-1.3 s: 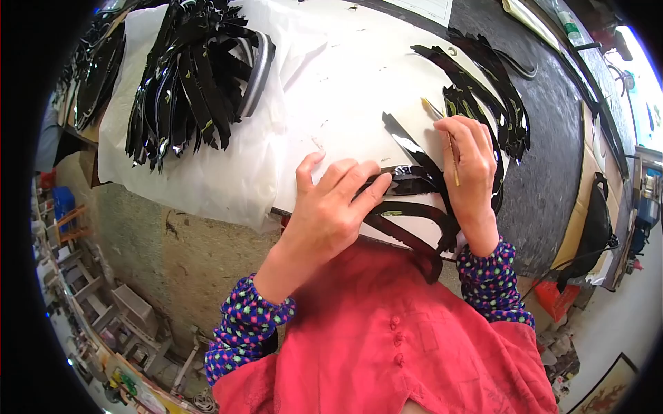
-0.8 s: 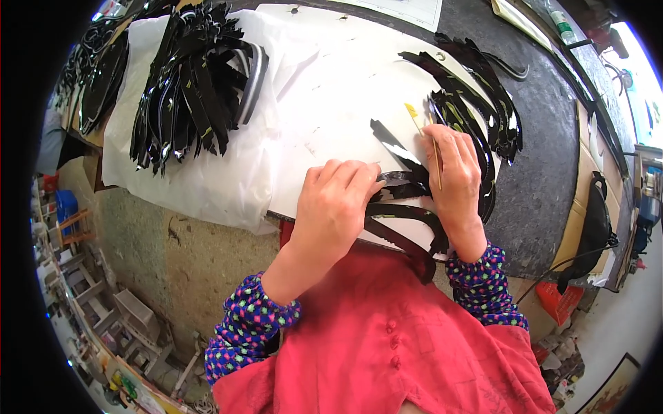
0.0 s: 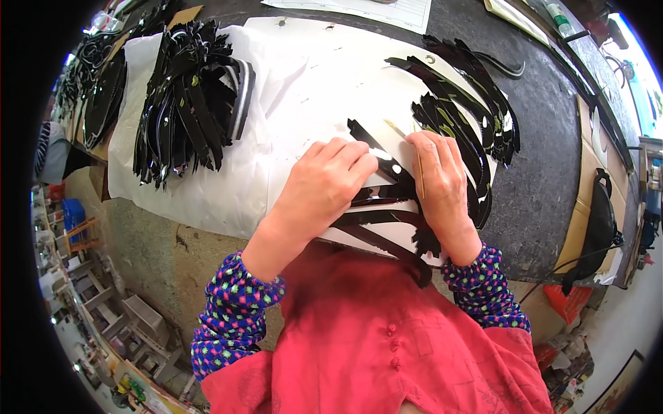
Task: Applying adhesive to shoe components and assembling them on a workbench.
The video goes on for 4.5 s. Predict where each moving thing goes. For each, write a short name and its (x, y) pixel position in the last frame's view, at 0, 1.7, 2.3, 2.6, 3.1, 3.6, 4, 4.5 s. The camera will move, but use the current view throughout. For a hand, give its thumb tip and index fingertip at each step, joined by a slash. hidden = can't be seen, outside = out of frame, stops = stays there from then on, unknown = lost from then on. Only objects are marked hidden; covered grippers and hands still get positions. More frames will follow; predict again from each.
short yellow measuring strip: (397, 130) hidden (322, 150) stops
thin gold marking stick: (420, 169) (369, 174) (355, 176) stops
glossy black leather strip: (392, 170) (336, 153) (333, 158) (333, 159) (331, 156) stops
left hand: (353, 178)/(367, 159) (326, 192)/(336, 167) (304, 190)/(314, 160) (307, 189)/(314, 160) unknown
right hand: (418, 155)/(411, 136) (360, 159)/(352, 141) (355, 171)/(340, 149) (355, 167)/(340, 147) (352, 167)/(338, 152) stops

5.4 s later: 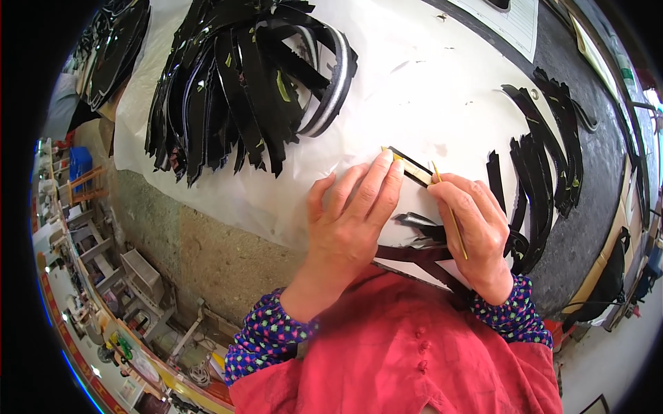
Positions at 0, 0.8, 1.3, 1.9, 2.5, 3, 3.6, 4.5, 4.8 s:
short yellow measuring strip: (411, 169) (402, 160) (401, 157) (403, 157) (410, 166) (474, 128) (570, 241) (577, 259) (577, 259)
thin gold marking stick: (451, 212) (459, 167) (445, 166) (449, 159) (455, 206) (501, 187) (517, 225) (530, 268) hidden
glossy black leather strip: (417, 173) (405, 161) (404, 159) (406, 158) (410, 168) (435, 174) (484, 181) hidden hidden
bunch of glossy black strips: (534, 186) (534, 186) (534, 186) (534, 186) (534, 186) (534, 186) (534, 186) (521, 199) (518, 213)
left hand: (366, 200)/(394, 167) (370, 201)/(408, 172) (383, 203)/(406, 173) (384, 200)/(406, 172) (357, 185)/(391, 156) (398, 163)/(412, 145) (469, 163)/(503, 154) (473, 172)/(520, 166) (469, 176)/(497, 164)
right hand: (441, 200)/(436, 182) (423, 162)/(415, 157) (414, 162)/(406, 155) (416, 160)/(410, 154) (439, 179)/(437, 171) (475, 143)/(480, 135) (562, 250)/(565, 249) (516, 236)/(533, 232) (496, 265)/(510, 263)

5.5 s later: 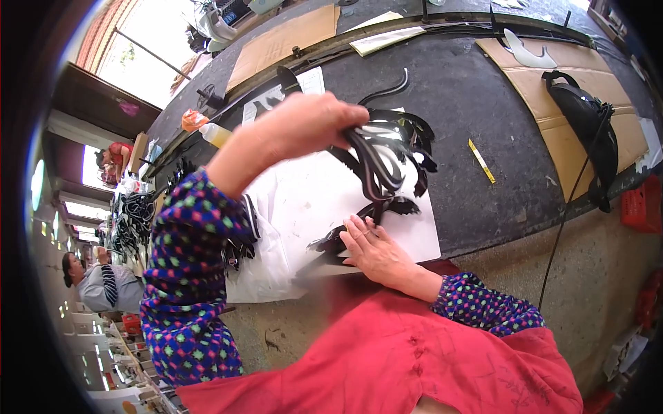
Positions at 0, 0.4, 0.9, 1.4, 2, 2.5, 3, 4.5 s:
bunch of glossy black strips: (371, 160) (401, 108) (388, 129) stops
curved black leather strip: (386, 91) (386, 91) (386, 91) (393, 87) (434, 180) (447, 197) (430, 157) (430, 157)
grey-striped trim strip: hidden (500, 39) (500, 39) (500, 39) (500, 39) (497, 32) (531, 24) (497, 171)
left hand: (343, 145)/(347, 129) (350, 108)/(352, 91) (349, 142)/(372, 115) (380, 95)/(375, 93) (400, 178)/(426, 169) (405, 202)/(424, 189) (386, 142)/(406, 129) (393, 134)/(361, 125)
right hand: (345, 260)/(346, 232) (348, 262)/(348, 236) (350, 264)/(345, 242) (360, 261)/(346, 241) (495, 128)/(487, 119) (506, 52)/(506, 49) (521, 32)/(522, 36) (508, 194)/(502, 174)

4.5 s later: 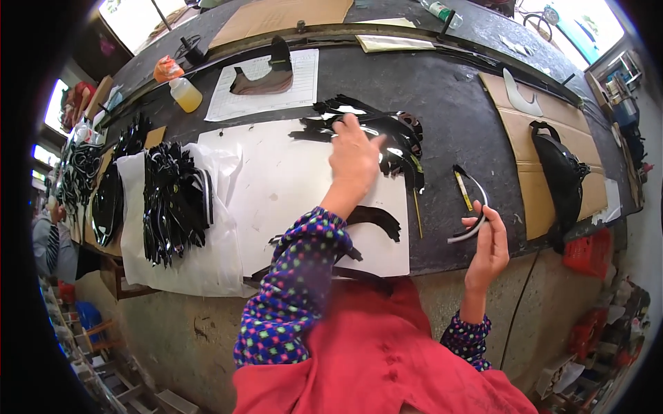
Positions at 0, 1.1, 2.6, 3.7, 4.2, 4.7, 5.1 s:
curved black leather strip: (413, 174) (407, 237) (345, 219) (326, 191) (366, 174) (394, 204) (399, 210)
curved black leather strip: hidden hidden (322, 206) (258, 185) (297, 162) (326, 186) (326, 186)
grey-striped trim strip: (482, 202) (436, 254) hidden (408, 191) (417, 191) (401, 207) (410, 197)
left hand: (380, 139)/(350, 121) (389, 196)/(403, 205) (272, 182)/(286, 183) (324, 196)/(316, 187) (362, 181)/(363, 167) (392, 200)/(397, 183) (396, 199)/(402, 189)
right hand: (486, 224)/(484, 205) (438, 287)/(433, 279) (390, 247)/(386, 241) (416, 195)/(406, 188) (426, 194)/(418, 188) (412, 210)/(404, 208) (407, 212)/(407, 209)

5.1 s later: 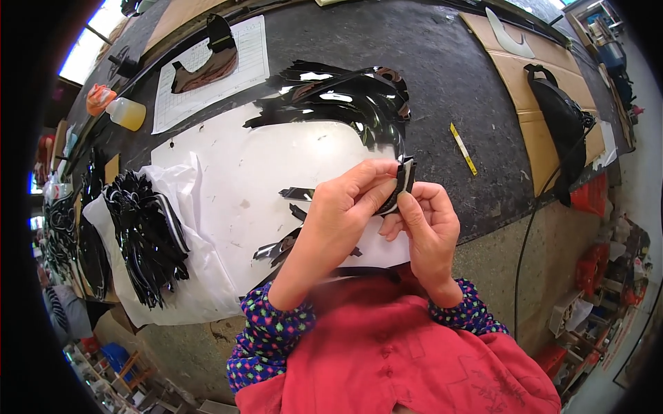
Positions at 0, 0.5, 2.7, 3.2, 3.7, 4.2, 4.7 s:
curved black leather strip: (394, 197) (399, 190) (349, 200) (247, 192) (259, 194) (273, 184) (279, 183)
grey-striped trim strip: (405, 181) (409, 179) (342, 204) (242, 193) (251, 201) (279, 181) (290, 175)
left hand: (389, 185)/(393, 168) (399, 191)/(398, 175) (287, 214)/(279, 195) (226, 232)/(218, 225) (254, 221)/(251, 191) (255, 222)/(253, 196) (252, 222)/(271, 185)
right hand: (404, 197)/(402, 191) (403, 199)/(402, 196) (377, 226)/(365, 208) (269, 175)/(270, 170) (280, 195)/(268, 186) (349, 156)/(341, 140) (333, 160)/(326, 139)

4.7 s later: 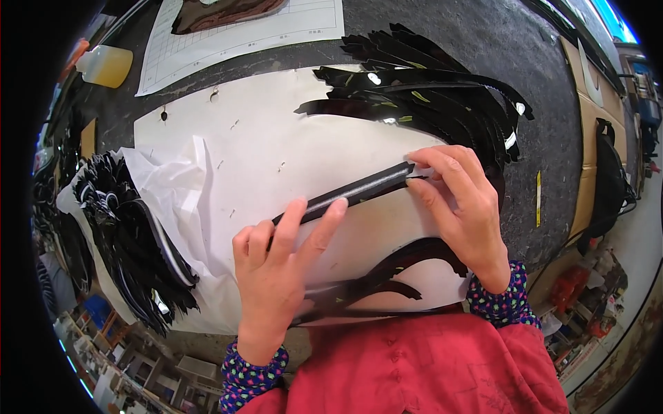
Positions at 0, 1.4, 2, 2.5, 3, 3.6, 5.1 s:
curved black leather strip: (337, 202) (394, 180) (363, 191) (319, 205) (316, 200) (375, 182) (375, 182)
curved black leather strip: hidden hidden hidden hidden (350, 228) (325, 203) (353, 236)
grey-striped trim strip: (352, 193) (378, 167) (338, 162) (117, 334) hidden hidden hidden
left hand: (284, 240)/(323, 201) (343, 189)/(353, 178) (317, 188)/(322, 172) (68, 293)/(72, 261) (333, 235)/(328, 228) (313, 209)/(308, 198) (251, 246)/(246, 226)
right hand: (415, 184)/(417, 156) (422, 171)/(429, 170) (420, 168)/(425, 168) (422, 163)/(425, 161) (429, 159)/(428, 150) (463, 162)/(462, 155) (436, 199)/(440, 181)

